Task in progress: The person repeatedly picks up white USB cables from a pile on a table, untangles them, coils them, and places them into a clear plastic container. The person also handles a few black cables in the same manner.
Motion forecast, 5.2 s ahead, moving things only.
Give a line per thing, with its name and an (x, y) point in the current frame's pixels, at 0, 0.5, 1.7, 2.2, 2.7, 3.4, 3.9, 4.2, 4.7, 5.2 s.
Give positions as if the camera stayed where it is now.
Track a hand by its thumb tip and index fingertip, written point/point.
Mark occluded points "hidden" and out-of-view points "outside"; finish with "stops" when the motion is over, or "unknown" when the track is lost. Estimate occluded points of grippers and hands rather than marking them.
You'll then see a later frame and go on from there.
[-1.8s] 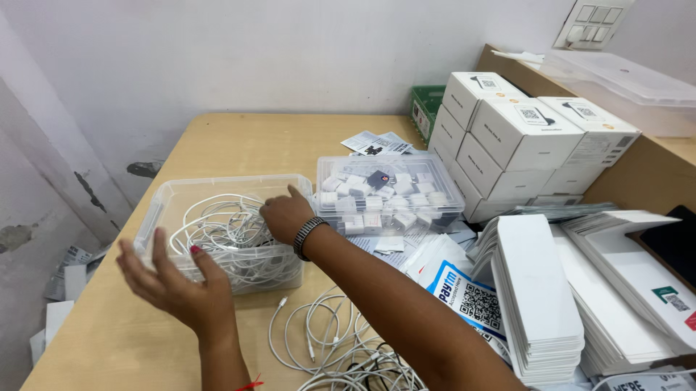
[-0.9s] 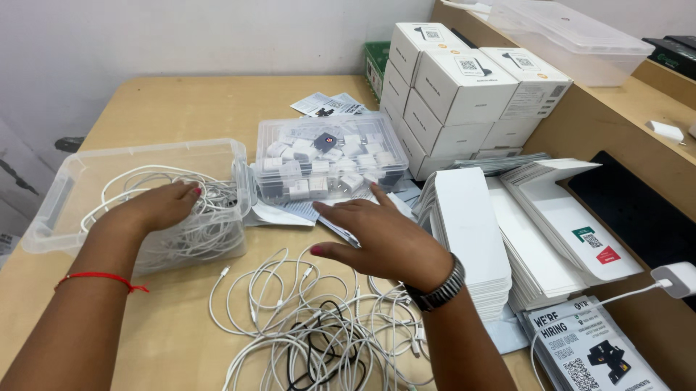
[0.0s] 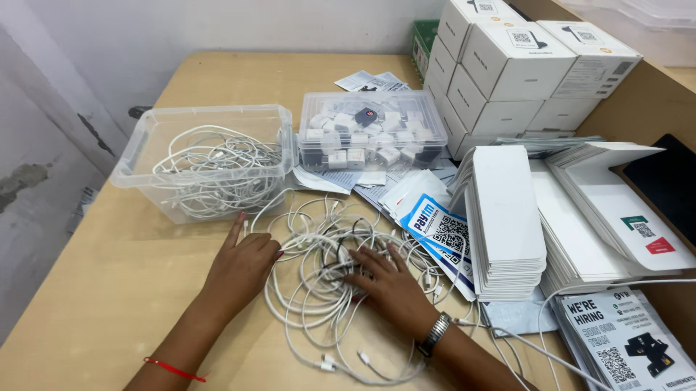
white USB cable: (285, 261) (335, 210) (345, 143) (334, 196) (365, 222) (275, 192) (371, 243) (316, 184) (284, 181) (357, 240)
left hand: (279, 255)/(275, 251) (332, 196)/(355, 187) (294, 177)/(339, 153) (344, 190)/(336, 151) (348, 236)/(387, 256) (306, 187)/(279, 133) (364, 256)/(371, 282) (283, 193)/(330, 183) (307, 182)/(288, 137) (367, 256)/(355, 282)
right hand: (355, 289)/(335, 270) (326, 264)/(321, 202) (407, 197)/(399, 188) (354, 264)/(365, 260) (391, 207)/(392, 211) (347, 261)/(348, 252) (383, 231)/(392, 230) (364, 218)/(354, 215) (342, 236)/(341, 226) (374, 252)/(382, 239)

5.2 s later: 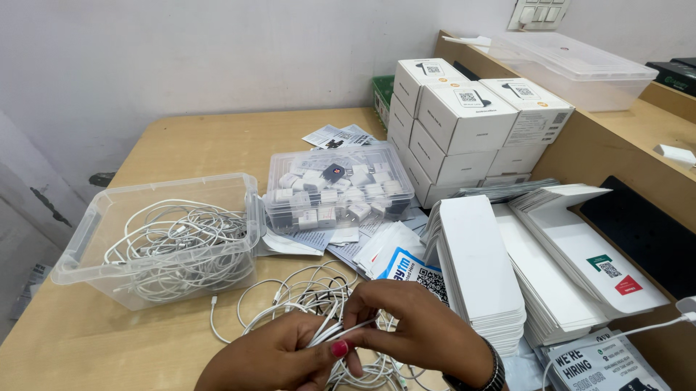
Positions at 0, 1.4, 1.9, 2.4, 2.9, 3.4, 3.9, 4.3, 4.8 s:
white USB cable: (328, 328) (319, 305) (337, 311) (338, 320) (326, 303) (327, 281) (318, 291) (295, 305) (157, 273)
left hand: (341, 345)/(330, 376) (334, 312)/(326, 315) (341, 315)/(345, 332) (347, 317)/(340, 343) (337, 305)/(343, 293) (322, 282)/(327, 275) (297, 270)/(305, 267) (279, 275)/(283, 273) outside/(0, 280)
right hand: (347, 342)/(355, 324) (355, 361)/(352, 344) (398, 301)/(383, 284) (338, 363)/(313, 273) (351, 310)/(335, 282) (341, 286)/(328, 247) (333, 290)/(317, 257) (333, 298)/(312, 275) (183, 298)/(158, 271)

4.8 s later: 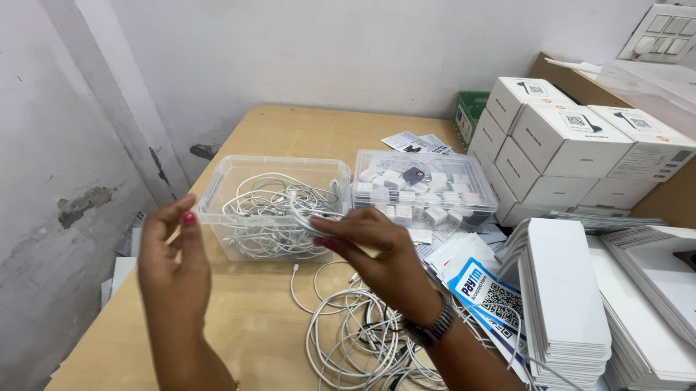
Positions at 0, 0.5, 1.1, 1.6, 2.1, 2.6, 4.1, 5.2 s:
white USB cable: (310, 220) (232, 208) (252, 223) (256, 216) (247, 202) (277, 211) hidden hidden
white USB cable: hidden hidden hidden hidden hidden hidden (472, 242) (453, 245)
left hand: (195, 217)/(194, 202) (178, 231)/(180, 218) (207, 233)/(207, 218) (235, 241)/(234, 218) (225, 235)/(221, 216) (223, 235)/(221, 209) (361, 265)/(355, 272) (330, 261)/(329, 262)
right hand: (324, 246)/(312, 218) (228, 209)/(216, 205) (263, 230)/(257, 223) (255, 214)/(260, 213) (255, 201)/(256, 203) (291, 210)/(291, 208) (579, 230)/(582, 220) (584, 250)/(582, 243)

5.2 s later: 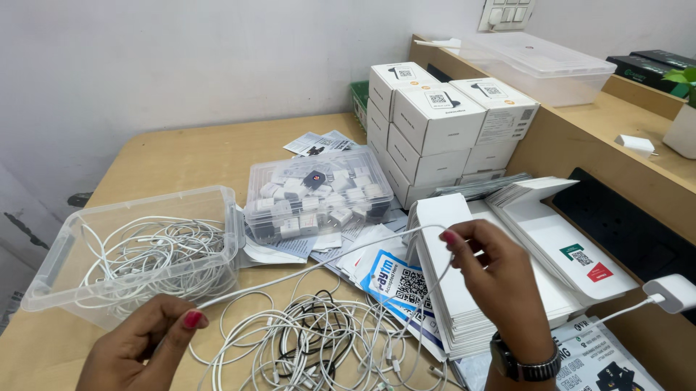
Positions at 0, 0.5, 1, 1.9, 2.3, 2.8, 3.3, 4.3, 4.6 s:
white USB cable: (326, 262) (320, 301) (325, 274) (296, 309) (330, 333) (336, 334) (338, 334) (304, 294) (328, 333)
left hand: (199, 317)/(201, 317) (294, 326)/(291, 327) (265, 329)/(301, 337) (317, 304)/(340, 299) (340, 360)/(350, 376) (329, 342)/(323, 351) (309, 368)/(354, 367) (315, 324)/(319, 277) (325, 348)/(340, 349)
right hand: (442, 235)/(443, 226) (360, 293)/(355, 288) (396, 255)/(391, 250) (335, 352)/(344, 339) (346, 342)/(332, 305) (351, 343)/(363, 337) (365, 312)/(363, 307) (347, 328)/(329, 322) (345, 329)/(345, 312)

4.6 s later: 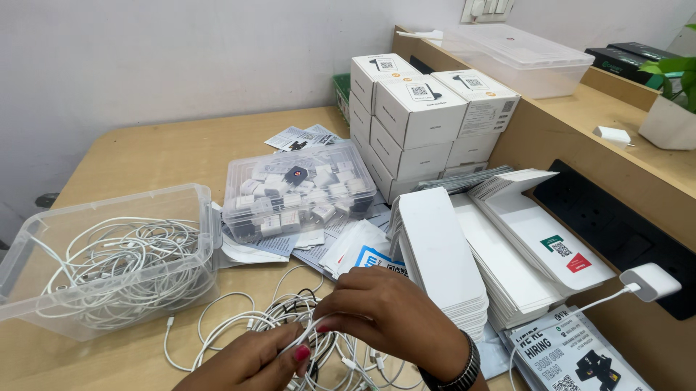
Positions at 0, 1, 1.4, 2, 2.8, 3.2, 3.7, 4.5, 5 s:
white USB cable: (304, 335) (255, 282) (283, 298) (298, 310) (206, 292) (274, 287) (298, 302) (285, 302) (169, 210)
left hand: (303, 350)/(319, 350) (270, 280)/(263, 238) (305, 319)/(302, 278) (273, 314)/(274, 348) (156, 293)/(202, 245) (301, 303)/(305, 270) (299, 308)/(307, 316) (273, 303)/(272, 299) (174, 270)/(159, 259)
right hand: (321, 329)/(321, 312) (316, 355)/(306, 334) (317, 353)/(323, 337) (322, 308)/(317, 299) (299, 335)/(300, 324) (302, 337)/(313, 332) (293, 336)/(298, 289) (293, 314)/(289, 289) (174, 202)/(183, 193)

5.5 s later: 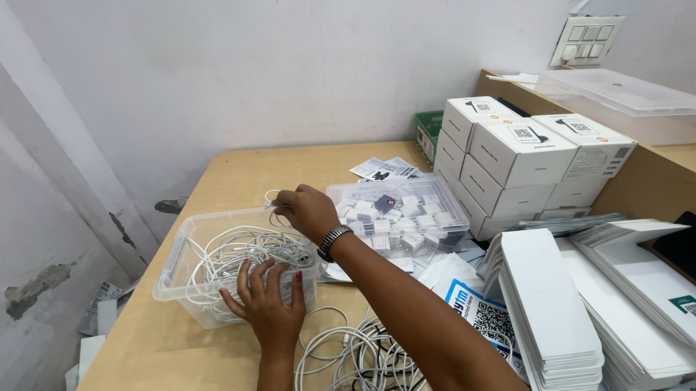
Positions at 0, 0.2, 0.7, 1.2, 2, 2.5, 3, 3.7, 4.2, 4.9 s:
white USB cable: (280, 206) (282, 208) (277, 239) (276, 247) (270, 248) hidden hidden hidden hidden hidden
white USB cable: hidden hidden hidden hidden hidden hidden (419, 332) (513, 278) (445, 307) (486, 211)
left hand: (298, 275)/(287, 268) (298, 275)/(287, 269) (299, 275)/(287, 271) (300, 275)/(286, 272) (301, 275)/(287, 270) (303, 273)/(289, 268) (346, 296)/(333, 271) (427, 330)/(423, 324) (419, 316)/(430, 291) (394, 304)/(404, 312)
right hand: (276, 211)/(279, 205) (276, 221)/(279, 216) (278, 243)/(279, 236) (266, 244)/(278, 238) (264, 230)/(279, 221) (331, 224)/(327, 212) (426, 327)/(424, 325) (622, 267)/(616, 265) (496, 324)/(497, 264) (579, 272)/(616, 227)

